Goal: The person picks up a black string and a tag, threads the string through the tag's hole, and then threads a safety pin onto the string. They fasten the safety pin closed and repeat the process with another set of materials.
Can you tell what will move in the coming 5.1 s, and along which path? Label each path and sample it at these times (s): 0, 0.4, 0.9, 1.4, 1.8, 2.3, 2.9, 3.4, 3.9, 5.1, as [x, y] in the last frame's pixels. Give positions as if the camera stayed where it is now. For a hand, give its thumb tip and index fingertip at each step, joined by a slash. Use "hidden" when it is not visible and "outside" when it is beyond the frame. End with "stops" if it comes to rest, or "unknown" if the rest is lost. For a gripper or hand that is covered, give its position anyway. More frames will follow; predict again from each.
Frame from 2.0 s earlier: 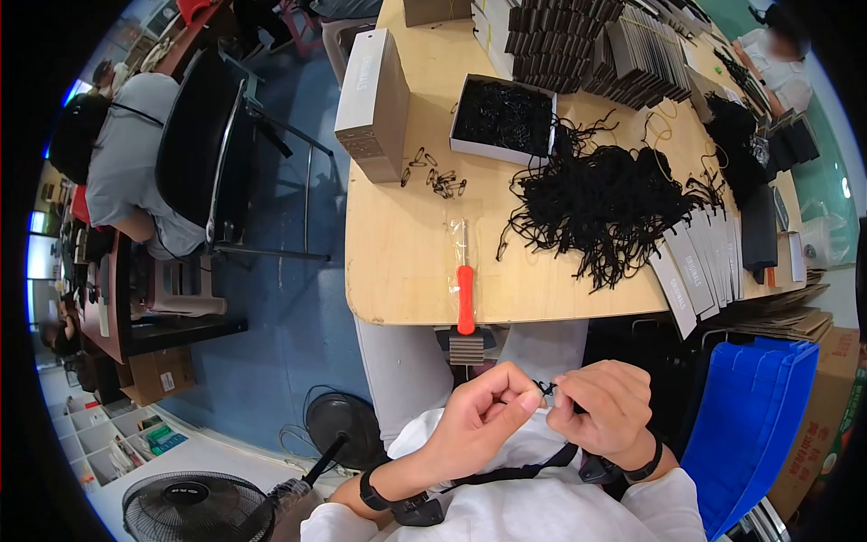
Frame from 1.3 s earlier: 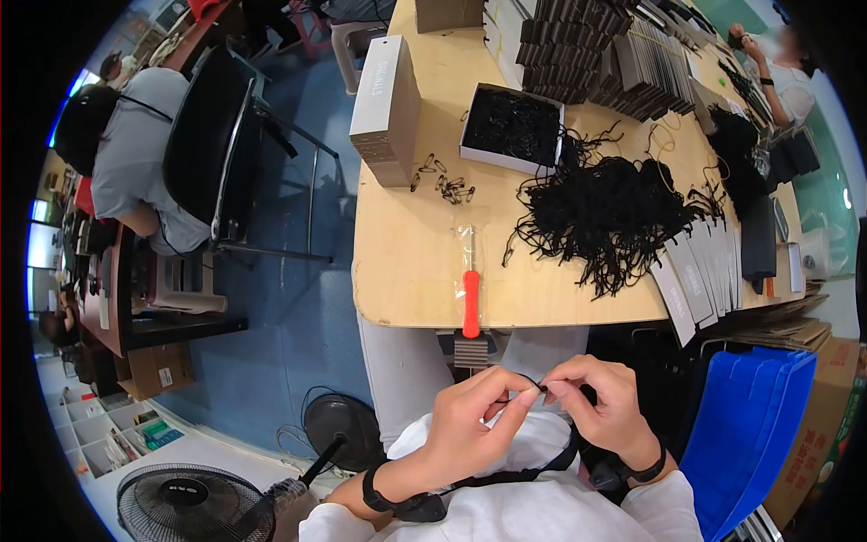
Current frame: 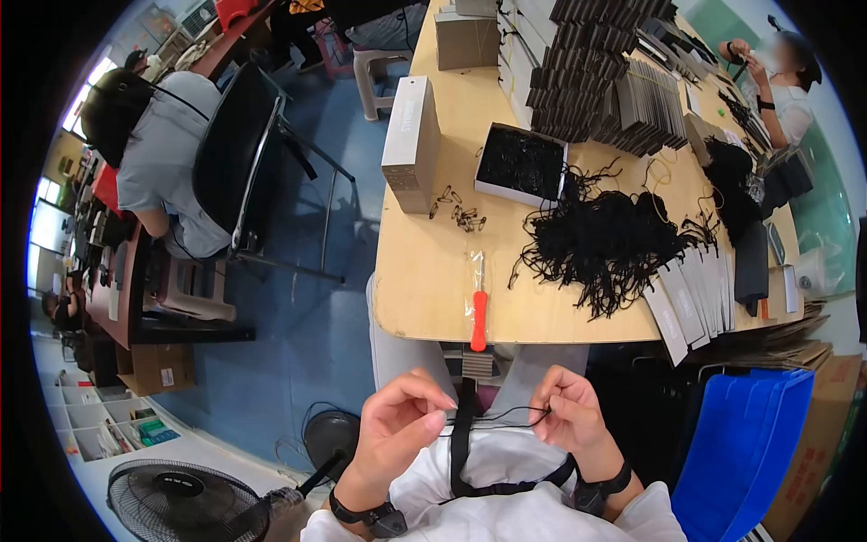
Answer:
black string with safety pin: [499, 415] [468, 426] [467, 429] [496, 407] [505, 379] [498, 386] [496, 392] [495, 398] [501, 404] [523, 442]
left hand: [438, 418]/[447, 403] [411, 422]/[418, 401] [406, 405]/[408, 391] [428, 383]/[425, 367] [460, 384]/[464, 379] [455, 381]/[466, 379] [463, 382]/[471, 380] [467, 395]/[458, 396] [474, 398]/[466, 394] [513, 453]/[518, 446]
right hand: [556, 397]/[546, 399] [523, 425]/[514, 418] [534, 439]/[527, 435] [557, 417]/[552, 412] [538, 379]/[538, 375] [528, 389]/[525, 386] [524, 393]/[521, 390] [522, 394]/[519, 391] unknown

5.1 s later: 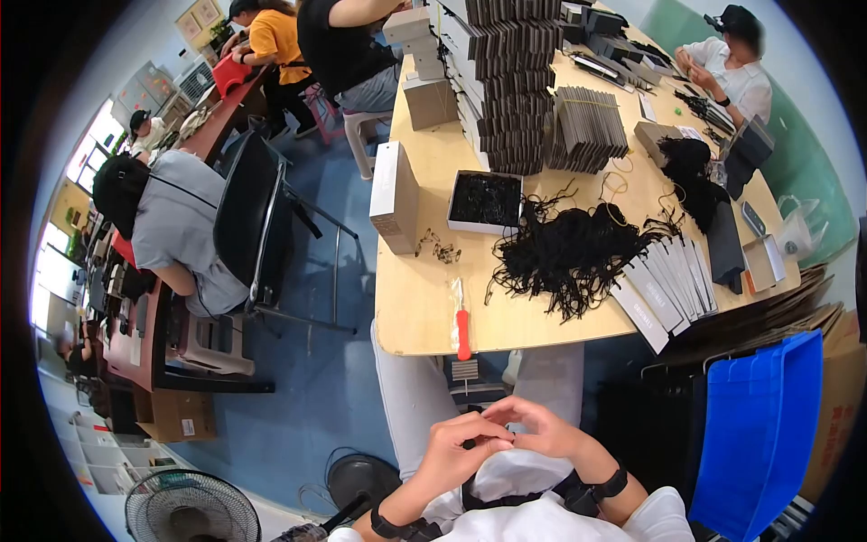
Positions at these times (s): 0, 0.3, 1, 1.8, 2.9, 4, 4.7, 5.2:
black string with safety pin: [511, 434] [487, 433] [489, 355] hidden hidden hidden hidden hidden
grey paper tag: [496, 421] [504, 444] [553, 409] [629, 306] [647, 304] hidden hidden [642, 302]
black string: hidden hidden hidden hidden hidden hidden [584, 290] [554, 314]
left hand: [503, 445]/[506, 436] [477, 418]/[477, 411] [448, 315]/[441, 316] [554, 330]/[556, 318] [621, 335]/[613, 294] [569, 372]/[572, 344] [605, 368]/[620, 341] [647, 345]/[650, 302]
right hand: [501, 440]/[484, 413] [510, 436]/[475, 437] [568, 392]/[529, 391] [634, 317]/[648, 293] [658, 306]/[664, 292] [613, 280]/[615, 272] [586, 292]/[591, 285] [473, 407]/[466, 387]

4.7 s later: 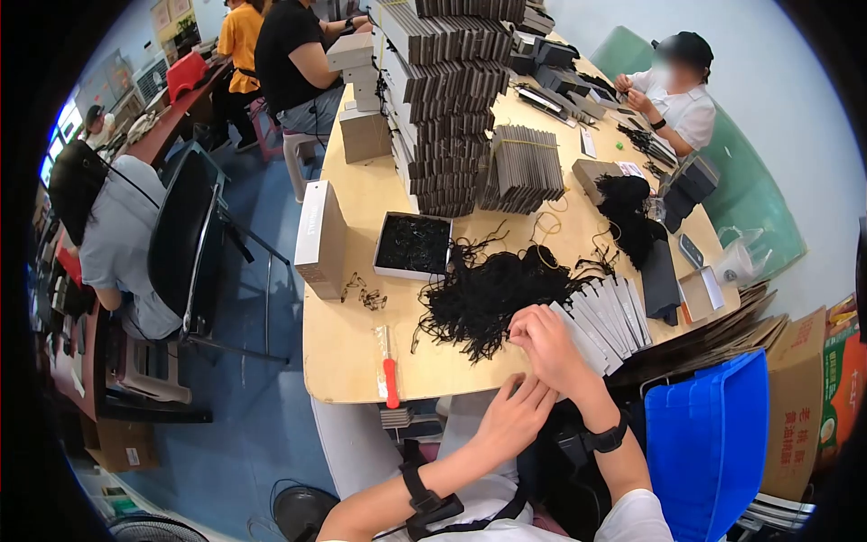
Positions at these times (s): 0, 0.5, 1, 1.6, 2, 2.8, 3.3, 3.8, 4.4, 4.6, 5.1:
black string: [512, 339] [480, 370] [569, 438] [496, 393] [466, 377] [415, 383] [414, 397] [414, 392] [426, 394] [428, 424] [432, 420]
small safety pin: hidden hidden hidden hidden [377, 330] [405, 380] [408, 390] [367, 391] [425, 419] [418, 395] [421, 443]
left hand: [536, 410]/[551, 384] [579, 385]/[580, 345] [463, 476]/[457, 478] [362, 311]/[364, 302] [374, 333]/[370, 329] [401, 385]/[393, 378] [401, 393]/[397, 387] [366, 384]/[364, 390] [419, 409]/[425, 412] [404, 405]/[416, 408] [415, 435]/[423, 440]
right hand: [514, 340]/[519, 334] [405, 461]/[396, 443] [623, 389]/[616, 393] [501, 389]/[502, 383] [470, 377]/[468, 363] [417, 381]/[421, 371] [414, 387]/[420, 384] [486, 382]/[474, 385] [436, 397]/[443, 392] [441, 449]/[449, 442] [449, 429]/[440, 411]

